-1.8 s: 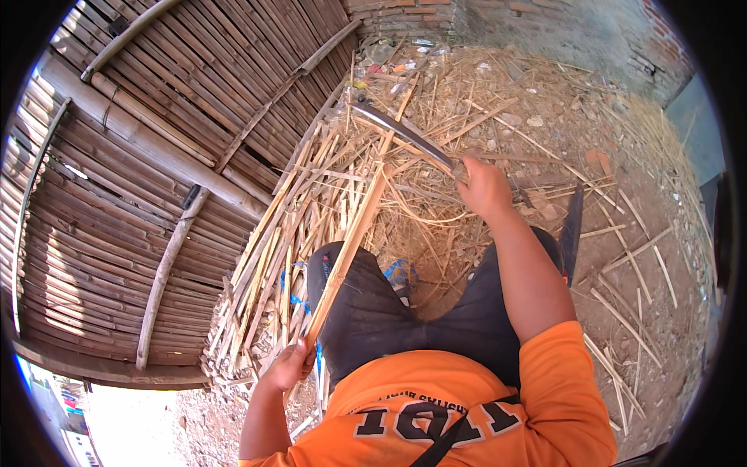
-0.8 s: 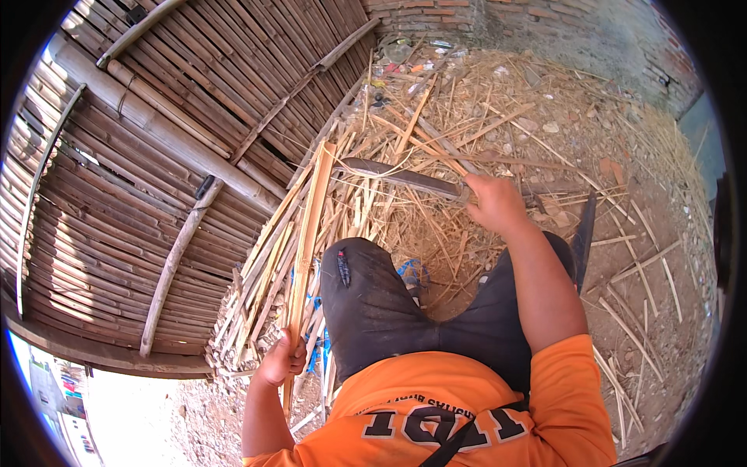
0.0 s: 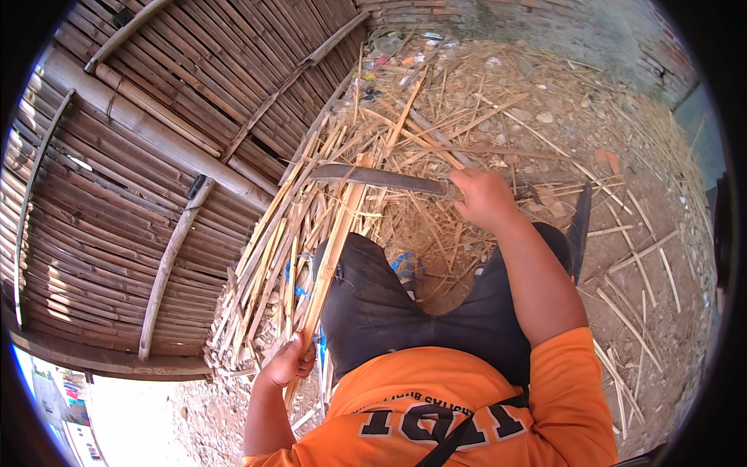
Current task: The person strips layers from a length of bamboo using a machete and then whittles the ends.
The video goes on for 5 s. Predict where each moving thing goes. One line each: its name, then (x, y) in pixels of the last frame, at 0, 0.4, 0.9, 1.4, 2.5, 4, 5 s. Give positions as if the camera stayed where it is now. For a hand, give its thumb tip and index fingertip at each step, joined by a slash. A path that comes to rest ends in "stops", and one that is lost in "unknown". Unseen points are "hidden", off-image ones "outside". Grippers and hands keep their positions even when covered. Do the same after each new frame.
machete with wooden handle: (392, 180) (385, 194) (400, 159) (394, 180) (394, 160) (394, 168) (387, 180)
long split bamboo strip: (330, 257) (342, 266) (353, 261) (349, 262) (358, 257) (358, 264) (362, 269)
left hand: (296, 332)/(303, 360) (303, 330)/(307, 360) (307, 330)/(311, 359) (316, 324)/(306, 338) (311, 332)/(313, 354) (319, 327)/(321, 349) (323, 329)/(324, 353)

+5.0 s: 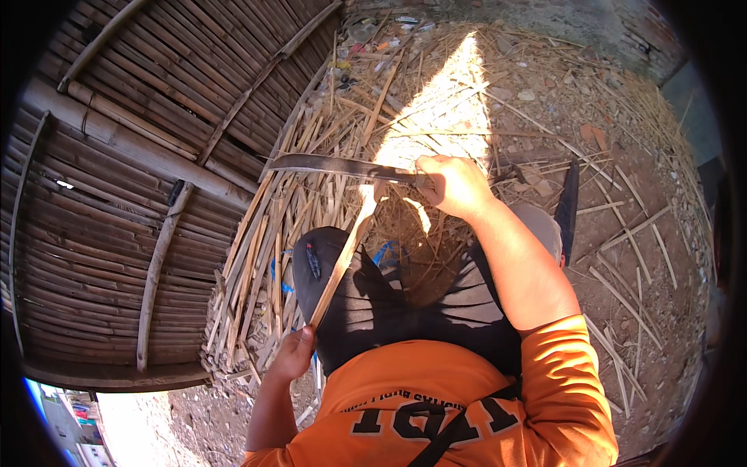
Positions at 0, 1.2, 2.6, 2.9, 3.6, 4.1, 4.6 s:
machete with wooden handle: (360, 169) (341, 237) (362, 183) (358, 193) (423, 97) (441, 100) (451, 97)
long split bamboo strip: (342, 263) (342, 253) (318, 257) (317, 257) (357, 256) (363, 254) (366, 255)
left hand: (307, 327)/(311, 350) (315, 295)/(328, 328) (295, 314)/(285, 329) (290, 314)/(280, 327) (303, 328)/(303, 349) (304, 328)/(305, 352) (311, 328)/(312, 357)
right hand: (428, 189)/(426, 174) (408, 217)/(397, 203) (435, 189)/(431, 170) (430, 193)/(426, 173) (423, 166)/(425, 156) (429, 161)/(431, 154) (429, 158)/(435, 152)

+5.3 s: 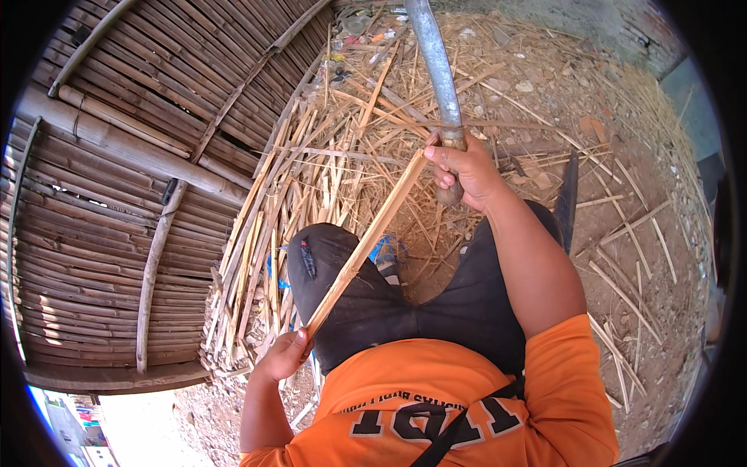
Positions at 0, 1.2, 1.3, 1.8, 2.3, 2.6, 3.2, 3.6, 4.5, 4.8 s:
machete with wooden handle: (442, 84) (498, 87) (494, 85) (408, 93) (343, 178) (340, 211) (368, 130) (353, 172) (354, 194) (354, 173)
long split bamboo strip: (361, 252) (373, 252) (371, 249) (293, 247) (321, 251) (323, 248) (323, 245) (332, 244) (338, 245) (330, 245)
left hand: (303, 328)/(305, 355) (335, 307)/(337, 328) (328, 303)/(333, 328) (281, 292)/(298, 324) (300, 304)/(304, 328) (303, 302)/(308, 327) (292, 315)/(296, 336) (297, 315)/(303, 344) (301, 318)/(304, 339) (301, 315)/(300, 330)
right hand: (428, 150)/(432, 144) (453, 125)/(459, 129) (449, 126)/(455, 131) (424, 153)/(442, 142) (408, 195)/(414, 174) (405, 205)/(410, 186) (429, 169)/(435, 153) (426, 182)/(427, 164) stops

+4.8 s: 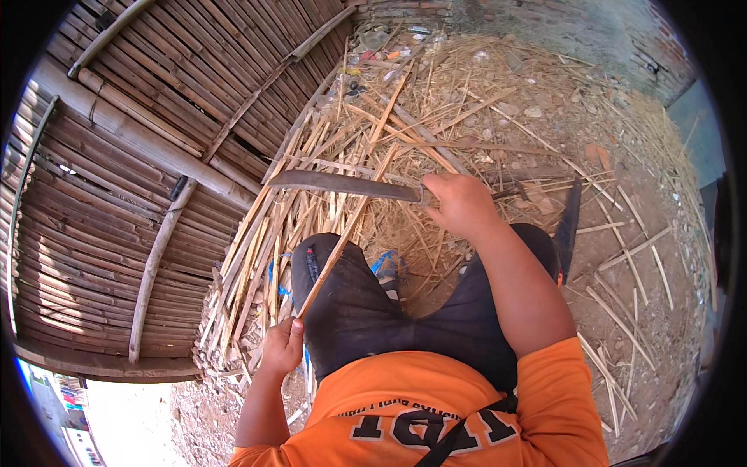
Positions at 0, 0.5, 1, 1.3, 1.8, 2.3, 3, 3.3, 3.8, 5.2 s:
machete with wooden handle: (364, 187) (391, 137) (398, 116) (378, 156) (416, 121) (462, 114) (463, 117) (455, 119) (453, 128) (464, 29)
long split bamboo strip: (335, 255) (336, 253) (339, 252) (271, 259) (272, 191) (300, 94) (297, 71) (290, 76) (295, 77) (384, 89)
left hand: (301, 319)/(298, 335) (299, 319)/(296, 334) (310, 291)/(296, 307) (353, 235)/(319, 251) (417, 187)/(364, 202) (225, 70)/(191, 61) (228, 40)/(213, 47) (223, 56)/(215, 53) (226, 63)/(222, 59) (372, 89)/(362, 89)
right hand: (429, 205)/(433, 188) (431, 184)/(447, 174) (427, 179)/(436, 160) (421, 202)/(421, 180) (446, 191)/(448, 180) (458, 178)/(464, 173) (455, 181)/(463, 172) (451, 182)/(460, 173) (448, 183)/(457, 175) (437, 107)/(445, 102)

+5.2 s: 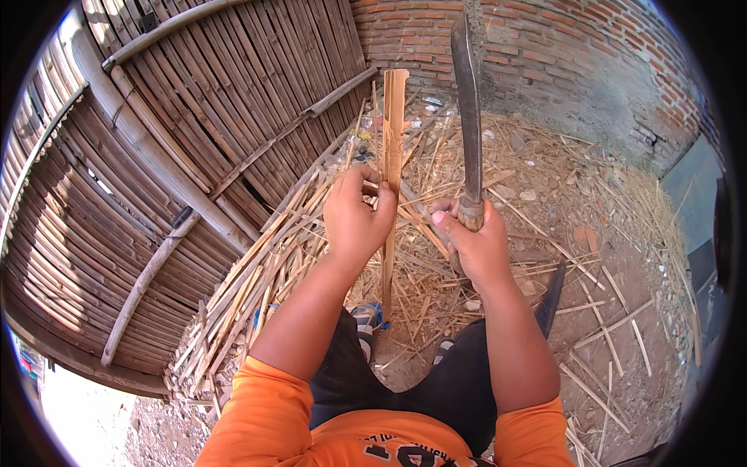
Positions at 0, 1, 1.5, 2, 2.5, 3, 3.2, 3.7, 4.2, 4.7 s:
machete with wooden handle: (472, 140) (421, 86) (447, 103) (447, 132) (448, 123) (421, 74) (438, 76) (448, 85) (415, 164) (402, 239)
long split bamboo strip: (391, 187) (386, 204) (379, 208) (369, 214) (371, 223) (371, 238) (371, 237) (361, 239) (357, 227) (356, 235)
left hand: (381, 185)/(372, 183) (388, 169)/(403, 159) (386, 157)/(386, 156) (379, 160)/(369, 157) (384, 178)/(375, 170) (392, 202)/(384, 189) (387, 204)/(377, 191) (382, 195)/(365, 183) (370, 176)/(345, 160) (327, 99)/(319, 92)
right hand: (435, 213)/(443, 207) (395, 178)/(408, 162) (429, 174)/(444, 165) (440, 215)/(452, 211) (423, 209)/(436, 197) (383, 156)/(401, 141) (390, 154)/(414, 144) (400, 162)/(421, 153) (417, 246)/(435, 240) (418, 286)/(442, 283)

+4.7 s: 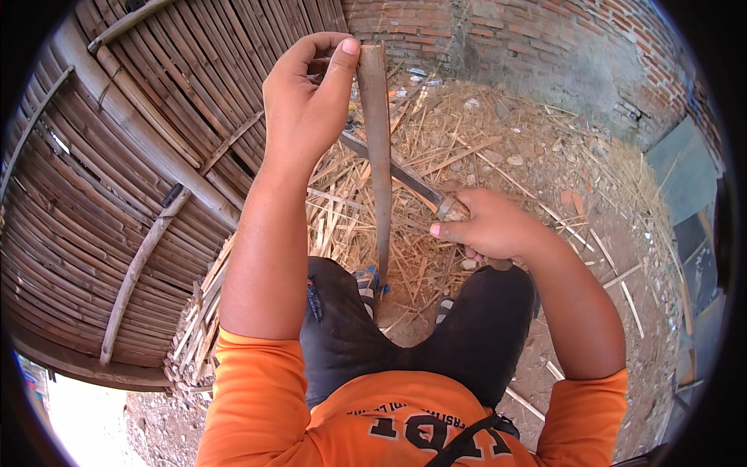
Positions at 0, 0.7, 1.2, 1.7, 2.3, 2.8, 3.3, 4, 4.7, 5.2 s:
machete with wooden handle: (417, 184) (397, 214) (379, 243) (376, 231) (376, 245) (379, 256) (363, 242) (363, 247) (350, 239) (367, 249)
long split bamboo strip: (381, 175) (362, 177) (332, 179) (317, 172) (314, 176) (311, 180) (288, 191) (285, 201) stops
left hand: (357, 46)/(342, 43) (329, 52)/(319, 49) (267, 61)/(262, 62) (225, 62)/(242, 67) (230, 76)/(238, 83) (216, 80)/(223, 85) (180, 103)/(182, 106) (166, 114)/(170, 115) stops
right hand: (436, 227)/(456, 227) (412, 247)/(434, 242) (393, 269)/(412, 263) (389, 258)/(405, 253) (386, 266)/(397, 263) (384, 271)/(393, 267) (371, 270)/(381, 269) (373, 273)/(382, 272) (362, 265)/(372, 261) (378, 276)/(385, 276)

